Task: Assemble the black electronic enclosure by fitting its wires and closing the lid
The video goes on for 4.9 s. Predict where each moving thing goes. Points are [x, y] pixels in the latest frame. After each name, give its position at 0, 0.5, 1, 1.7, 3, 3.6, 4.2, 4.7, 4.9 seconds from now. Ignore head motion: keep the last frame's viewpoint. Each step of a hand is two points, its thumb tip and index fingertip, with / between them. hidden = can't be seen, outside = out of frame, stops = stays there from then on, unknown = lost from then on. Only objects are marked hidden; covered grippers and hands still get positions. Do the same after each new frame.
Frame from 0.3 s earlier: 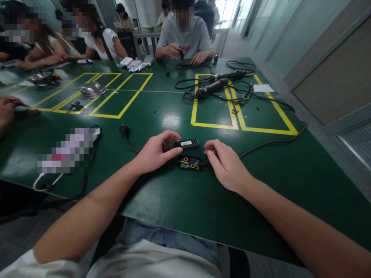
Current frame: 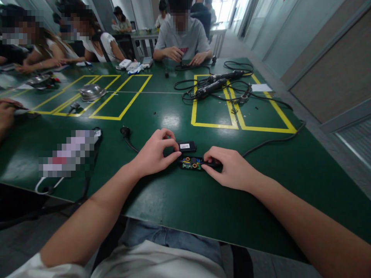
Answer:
black enclosure lid with white label: [185, 147] [185, 147] [185, 147] [185, 146] [191, 152] [183, 146] [183, 146] [182, 144] [185, 141]
left hand: [180, 154]/[177, 154] [180, 161]/[179, 162] [175, 162]/[176, 164] [181, 151]/[186, 146] [183, 156]/[188, 146] [178, 162]/[176, 163] [176, 159]/[176, 162] [179, 151]/[186, 145] [180, 149]/[187, 141]
right hand: [205, 166]/[206, 166] [206, 162]/[206, 165] [209, 164]/[208, 168] [206, 161]/[205, 164] [207, 167]/[201, 150] [203, 164]/[201, 164] [209, 162]/[207, 165] [208, 164]/[206, 164] [209, 164]/[205, 154]

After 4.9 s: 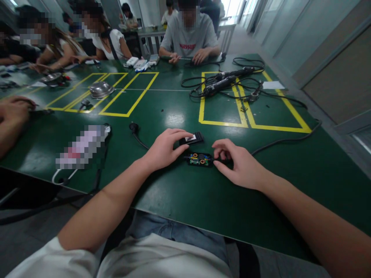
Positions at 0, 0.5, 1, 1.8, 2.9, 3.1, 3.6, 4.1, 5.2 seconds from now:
black enclosure lid with white label: [192, 138] [203, 158] [201, 157] [195, 145] [195, 145] [195, 145] [195, 145] [195, 145] [201, 159]
left hand: [187, 146]/[193, 139] [197, 165]/[206, 157] [194, 165]/[203, 158] [191, 156]/[190, 154] [187, 157]/[188, 160] [187, 156]/[187, 159] [186, 155]/[186, 157] [186, 157]/[187, 159] [194, 165]/[203, 160]
right hand: [216, 162]/[212, 151] [220, 165]/[210, 149] [218, 166]/[210, 151] [213, 161]/[212, 162] [216, 159]/[215, 163] [216, 159]/[214, 163] [215, 158]/[214, 162] [215, 161]/[214, 164] [221, 167]/[213, 150]

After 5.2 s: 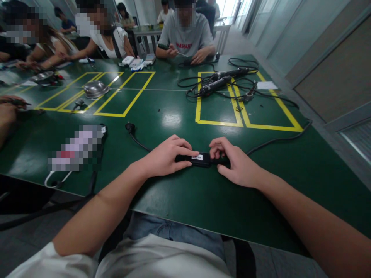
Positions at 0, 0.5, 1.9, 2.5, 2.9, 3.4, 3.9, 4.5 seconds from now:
black enclosure lid with white label: [198, 158] [189, 143] [188, 143] [197, 158] [192, 141] [188, 146] [188, 146] [186, 142]
left hand: [191, 165]/[200, 159] [182, 146]/[182, 144] [183, 148]/[190, 147] [190, 165]/[200, 160] [186, 149]/[190, 143] [182, 159]/[181, 160] [180, 156]/[181, 159] [184, 147]/[191, 141]
right hand: [217, 166]/[209, 150] [211, 162]/[211, 155] [211, 161]/[209, 162] [216, 165]/[209, 151] [214, 164]/[210, 154] [208, 162]/[207, 162] [213, 161]/[209, 163] [213, 161]/[211, 154]

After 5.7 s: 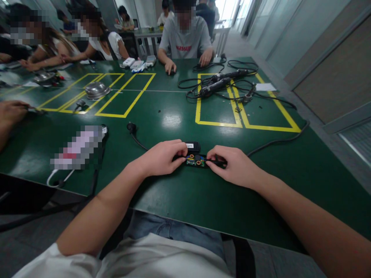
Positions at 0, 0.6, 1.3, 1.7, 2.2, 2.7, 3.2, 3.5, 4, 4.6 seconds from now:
black enclosure lid with white label: [190, 147] [190, 147] [190, 147] [192, 145] [198, 157] [190, 146] [190, 146] [190, 146] [189, 145] [198, 157]
left hand: [182, 159]/[182, 160] [184, 158]/[183, 160] [185, 154]/[189, 155] [188, 152]/[195, 143] [191, 162]/[199, 155] [184, 154]/[183, 155] [183, 158]/[182, 159] [182, 159]/[182, 163] [187, 150]/[193, 145] [193, 162]/[199, 157]
right hand: [208, 162]/[208, 163] [211, 161]/[210, 164] [211, 163]/[211, 165] [216, 164]/[210, 154] [215, 165]/[210, 154] [209, 163]/[209, 163] [210, 162]/[209, 162] [212, 163]/[210, 166] [215, 166]/[210, 155] [215, 167]/[211, 154]

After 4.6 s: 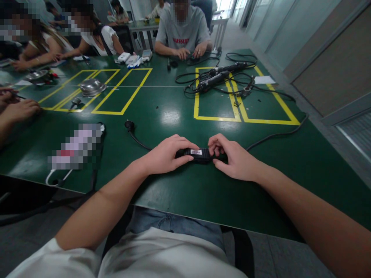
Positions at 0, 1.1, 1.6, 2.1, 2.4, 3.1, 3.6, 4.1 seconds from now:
black enclosure lid with white label: [197, 153] [188, 143] [188, 143] [188, 143] [186, 140] [191, 139] [189, 143] [189, 143]
left hand: [192, 157]/[198, 152] [183, 153]/[182, 156] [182, 155]/[182, 157] [183, 151]/[188, 153] [184, 146]/[190, 141] [189, 148]/[193, 140] [188, 161]/[188, 161] [189, 160]/[188, 161]
right hand: [214, 162]/[209, 149] [211, 156]/[209, 157] [210, 157]/[211, 160] [211, 158]/[211, 160] [213, 160]/[211, 155] [211, 159]/[211, 155] [208, 161]/[209, 163] [212, 159]/[211, 163]

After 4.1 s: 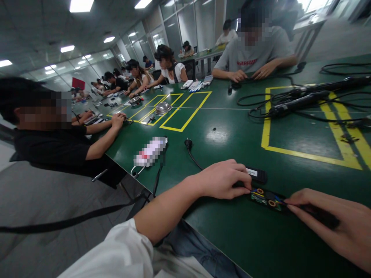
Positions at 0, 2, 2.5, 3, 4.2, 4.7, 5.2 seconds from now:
black enclosure lid with white label: [252, 174] [276, 201] [265, 185] [262, 180] [249, 171] [267, 186] [260, 175]
black enclosure base with circuit board and power cord: [266, 199] [278, 209] [274, 203] [271, 197] [263, 195] [268, 196] [266, 195]
left hand: [248, 193]/[247, 194] [273, 206]/[279, 193] [261, 185]/[262, 182] [261, 194]/[255, 189] [243, 175]/[247, 170] [257, 191]/[269, 184] [253, 181]/[258, 172]

